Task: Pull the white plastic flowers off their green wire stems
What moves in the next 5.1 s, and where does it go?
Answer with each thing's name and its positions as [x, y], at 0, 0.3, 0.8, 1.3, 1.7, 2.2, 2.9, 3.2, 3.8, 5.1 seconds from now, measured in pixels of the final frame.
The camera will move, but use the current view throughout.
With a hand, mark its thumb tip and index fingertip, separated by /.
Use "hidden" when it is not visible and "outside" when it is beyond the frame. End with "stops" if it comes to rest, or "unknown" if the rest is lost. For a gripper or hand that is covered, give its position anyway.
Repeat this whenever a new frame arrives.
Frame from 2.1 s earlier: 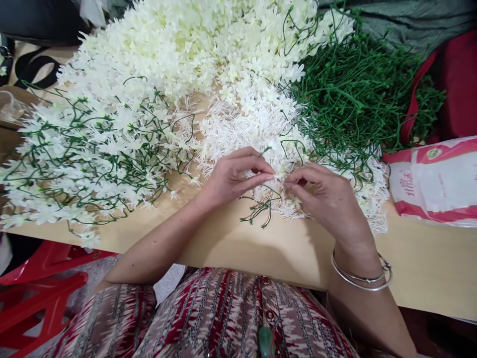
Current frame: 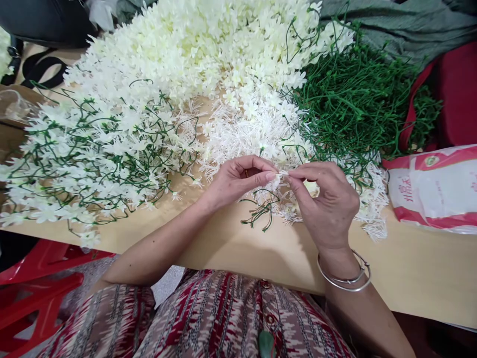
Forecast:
green wire stem: [260, 152] [260, 152] [259, 151] [259, 160] [257, 157] [261, 163] [258, 160] [259, 161] [257, 159] [258, 172]
left hand: [281, 180]/[275, 181] [279, 177]/[273, 180] [278, 174]/[274, 177] [282, 182]/[279, 182] [282, 182]/[280, 180] [286, 189]/[286, 186] [283, 183]/[281, 182] [284, 182]/[281, 182] [283, 178]/[280, 177] [287, 186]/[279, 175]
right hand: [290, 177]/[281, 177] [314, 166]/[312, 153] [290, 180]/[295, 181] [278, 182]/[284, 183] [275, 184]/[280, 187] [275, 187]/[281, 183] [277, 185]/[287, 186] [277, 181]/[287, 180] [278, 181]/[289, 175] [279, 182]/[280, 181]

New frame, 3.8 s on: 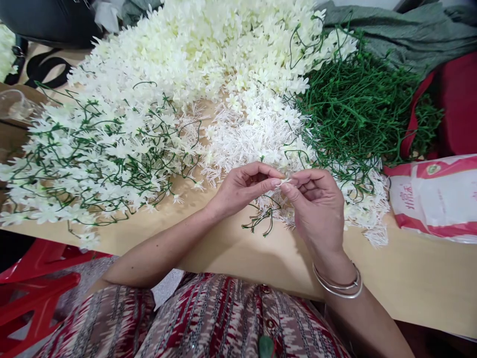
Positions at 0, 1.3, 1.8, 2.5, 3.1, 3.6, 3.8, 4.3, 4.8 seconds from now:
small white plastic flower: [285, 182] [284, 187] [291, 183] [293, 189] [294, 186] [288, 188] [286, 188] [284, 186] [281, 185]
green wire stem: [261, 164] [261, 177] [252, 175] [281, 179] [277, 180] [277, 182] [277, 183] [273, 176] [272, 177]
left hand: [286, 184]/[283, 183] [290, 192]/[282, 181] [261, 163]/[261, 165] [283, 182]/[282, 177] [282, 186]/[282, 180] [280, 190]/[281, 182] [280, 188]/[280, 184] [276, 188]/[278, 188] [277, 187]/[276, 189]
right hand: [281, 186]/[292, 180] [282, 187]/[283, 187] [289, 182]/[294, 182] [292, 188]/[296, 186] [292, 184]/[295, 183] [288, 187]/[291, 185] [287, 188]/[289, 187] [280, 187]/[285, 189] [276, 186]/[281, 187]

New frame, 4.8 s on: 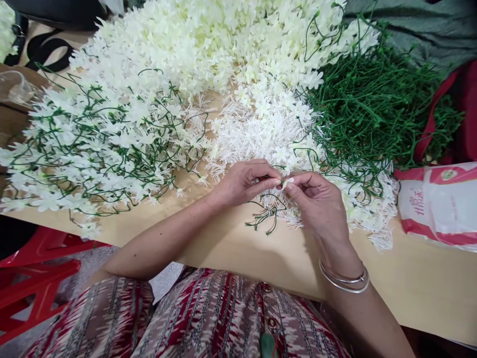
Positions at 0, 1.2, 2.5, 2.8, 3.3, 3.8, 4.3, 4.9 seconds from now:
green wire stem: hidden hidden [264, 220] [264, 220] [265, 217] [344, 198] [280, 219] [258, 205]
left hand: [284, 185]/[282, 187] [283, 178]/[282, 182] [176, 120]/[164, 86] [157, 111]/[167, 96] [177, 179]/[167, 179] [143, 182]/[165, 218] [280, 212]/[291, 210] [271, 203]/[280, 196]
right hand: [283, 184]/[287, 185] [287, 178]/[291, 176] [294, 177]/[292, 173] [296, 176]/[293, 173] [274, 204]/[279, 206] [350, 196]/[350, 200] [283, 230]/[284, 231] [315, 177]/[312, 180]

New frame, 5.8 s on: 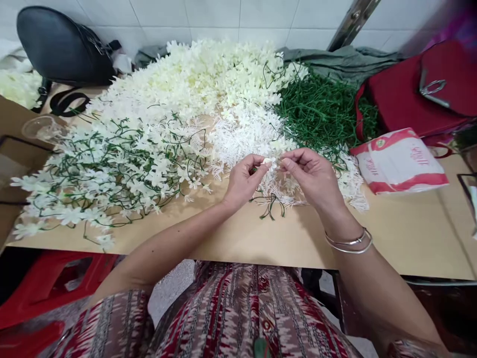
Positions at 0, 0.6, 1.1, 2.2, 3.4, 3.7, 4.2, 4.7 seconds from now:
green wire stem: [255, 169] [250, 169] [257, 174] [262, 185] [248, 178] [260, 185] [264, 180] [270, 181]
small white plastic flower: [271, 162] [263, 164] [265, 167] [284, 176] [282, 180] [285, 184] [294, 184] [288, 188]
left hand: [273, 163]/[266, 169] [265, 166]/[263, 174] [267, 168]/[268, 172] [284, 176]/[280, 177] [261, 179]/[263, 173] [277, 185]/[278, 179] [272, 183]/[273, 169] [273, 180]/[270, 171]
right hand: [278, 164]/[280, 160] [294, 158]/[291, 156] [284, 181]/[282, 183] [290, 177]/[292, 178] [282, 182]/[288, 183] [282, 185]/[288, 185] [292, 182]/[293, 182] [286, 187]/[286, 188]

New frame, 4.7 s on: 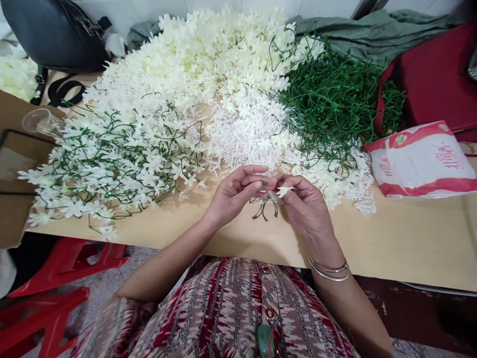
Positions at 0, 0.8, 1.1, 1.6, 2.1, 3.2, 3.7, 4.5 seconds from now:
green wire stem: [263, 185] [274, 186] [271, 187] [264, 186] [263, 185] [264, 183] [246, 170] [244, 162]
small white plastic flower: [284, 191] [282, 188] [278, 189] [270, 190] [268, 189] [271, 186] hidden hidden
left hand: [267, 183]/[267, 172] [277, 188]/[273, 188] [272, 190]/[269, 189] [265, 190]/[264, 192] [264, 188]/[264, 192] [265, 188]/[266, 189] [247, 175]/[248, 167] [259, 184]/[262, 168]
right hand: [282, 191]/[283, 190] [279, 189]/[282, 189] [276, 189]/[277, 188] [267, 193]/[269, 191] [266, 189]/[268, 190] [268, 187]/[270, 188] [297, 176]/[299, 172] [282, 175]/[284, 175]

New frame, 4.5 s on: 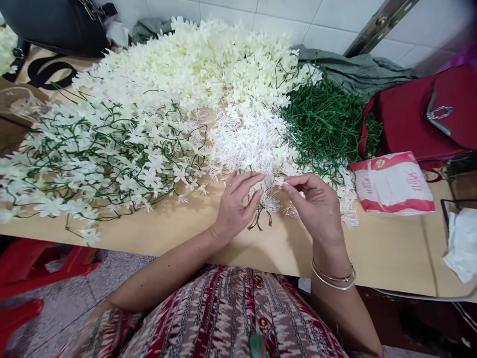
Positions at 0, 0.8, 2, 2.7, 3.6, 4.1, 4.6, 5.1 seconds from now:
green wire stem: [250, 170] [251, 180] [244, 171] [240, 180] [241, 186] [245, 190] [244, 188] [247, 187]
small white plastic flower: [280, 182] [263, 190] [256, 180] [251, 179] [257, 182] [267, 185] stops
left hand: [262, 193]/[267, 177] [262, 188]/[264, 196] [255, 182]/[256, 179] [252, 181]/[249, 182] [259, 185]/[255, 185] [266, 191]/[263, 186] [266, 189]/[261, 185] [261, 190]/[261, 186]
right hand: [284, 186]/[286, 186] [283, 187]/[286, 186] [278, 191]/[273, 193] [293, 184]/[289, 183] [291, 184]/[289, 179] [273, 185]/[275, 186] [268, 188]/[274, 188] [264, 193]/[264, 193]

